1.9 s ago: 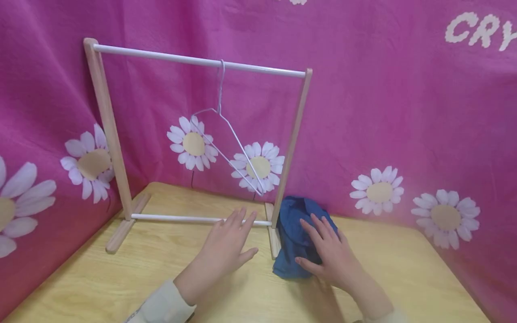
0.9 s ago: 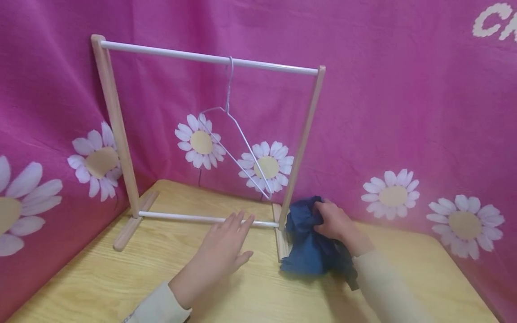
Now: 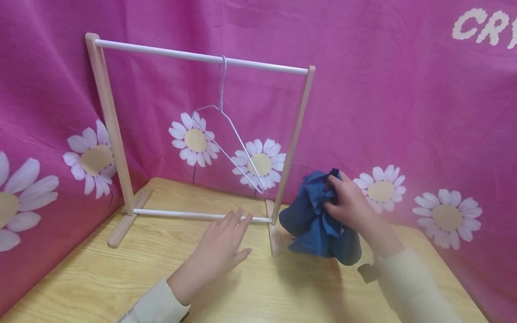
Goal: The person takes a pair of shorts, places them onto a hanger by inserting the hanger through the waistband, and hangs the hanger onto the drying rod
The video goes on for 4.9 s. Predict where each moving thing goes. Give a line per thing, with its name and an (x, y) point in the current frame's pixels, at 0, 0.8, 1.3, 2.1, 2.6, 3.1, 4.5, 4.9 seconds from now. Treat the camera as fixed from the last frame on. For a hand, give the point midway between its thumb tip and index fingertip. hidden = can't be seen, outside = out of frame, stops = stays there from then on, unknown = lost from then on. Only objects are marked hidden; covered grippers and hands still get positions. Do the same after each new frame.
blue drawstring shorts: (318, 219) (289, 261) (278, 279) (276, 277) (286, 282) (287, 282) (266, 279) (266, 279)
left hand: (254, 229) (256, 230) (253, 226) (260, 244) (285, 261) (284, 265) (286, 300) (283, 290)
right hand: (327, 194) (298, 236) (276, 266) (276, 283) (306, 255) (314, 261) (310, 255) (310, 253)

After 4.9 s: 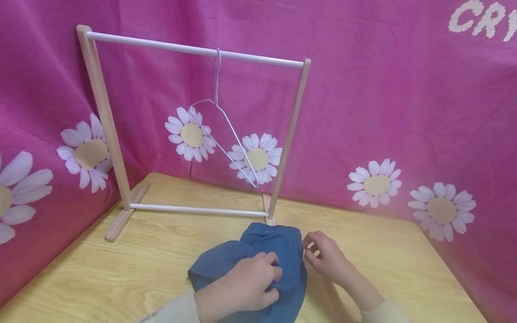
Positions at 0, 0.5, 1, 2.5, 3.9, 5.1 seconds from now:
left hand: (279, 283) (263, 250) (260, 241) (271, 259) (270, 211) (273, 218)
right hand: (306, 246) (302, 241) (294, 239) (272, 228) (282, 222) (282, 221)

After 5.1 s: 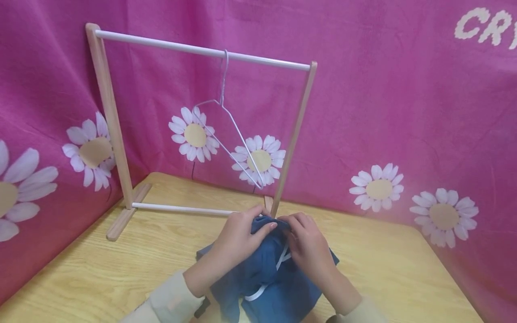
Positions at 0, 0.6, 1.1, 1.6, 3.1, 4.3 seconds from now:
blue drawstring shorts: (268, 274) (268, 273) (270, 271) (280, 266) (275, 267) (271, 274)
left hand: (276, 220) (273, 219) (262, 212) (262, 209) (259, 218) (267, 223)
right hand: (285, 223) (287, 230) (301, 238) (311, 215) (302, 233) (293, 230)

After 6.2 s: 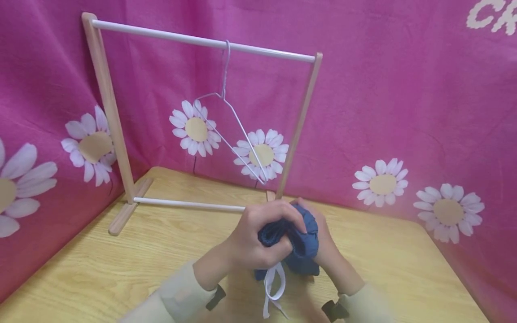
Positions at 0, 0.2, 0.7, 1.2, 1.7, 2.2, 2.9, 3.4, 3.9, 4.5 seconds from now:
blue drawstring shorts: (292, 247) (296, 238) (282, 255) (279, 260) (281, 256) (280, 254) (281, 254) (280, 259) (280, 260) (283, 249)
left hand: (298, 230) (292, 232) (277, 224) (281, 234) (265, 229) (242, 215) (233, 213) (233, 225) (233, 243) (240, 205)
right hand: (290, 214) (305, 206) (296, 234) (280, 235) (302, 235) (313, 235) (323, 233) stops

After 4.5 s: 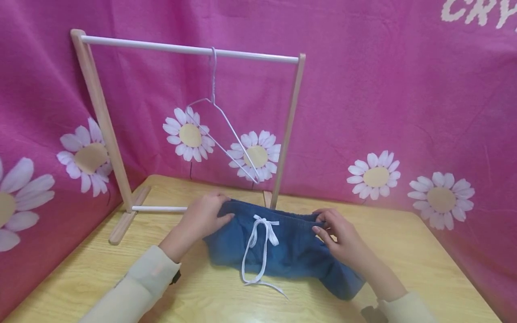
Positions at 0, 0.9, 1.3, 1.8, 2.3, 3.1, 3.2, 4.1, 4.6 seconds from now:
blue drawstring shorts: (280, 246) (278, 246) (277, 250) (275, 250) (274, 249) stops
white wire hanger: (219, 134) (219, 134) (219, 134) (219, 134) (219, 134) (222, 130) (224, 128) (229, 117) (238, 101)
left hand: (236, 206) (234, 211) (234, 216) (229, 219) (218, 156) (221, 104) (223, 104) (232, 99) (243, 87)
right hand: (315, 225) (316, 222) (312, 227) (311, 228) (309, 230) (312, 237) (312, 237) (314, 239) (316, 240)

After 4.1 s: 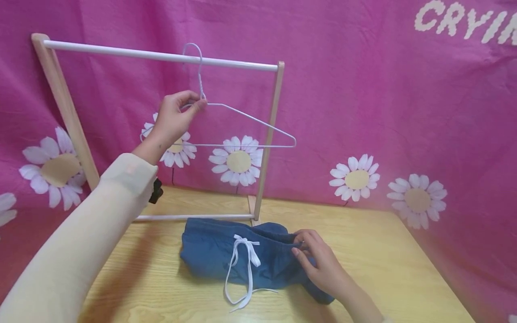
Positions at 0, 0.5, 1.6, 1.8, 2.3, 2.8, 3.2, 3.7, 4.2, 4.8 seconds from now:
white wire hanger: (208, 124) (217, 108) (215, 201) (212, 205) (213, 208) (220, 210) (231, 210) (231, 210) (227, 209) (237, 212)
left hand: (212, 105) (222, 94) (221, 186) (219, 189) (220, 194) (229, 196) (241, 196) (239, 196) (236, 196) (245, 200)
right hand: (295, 245) (297, 246) (297, 240) (297, 240) (296, 239) (294, 232) (292, 228) (293, 226) (291, 225) (281, 220)

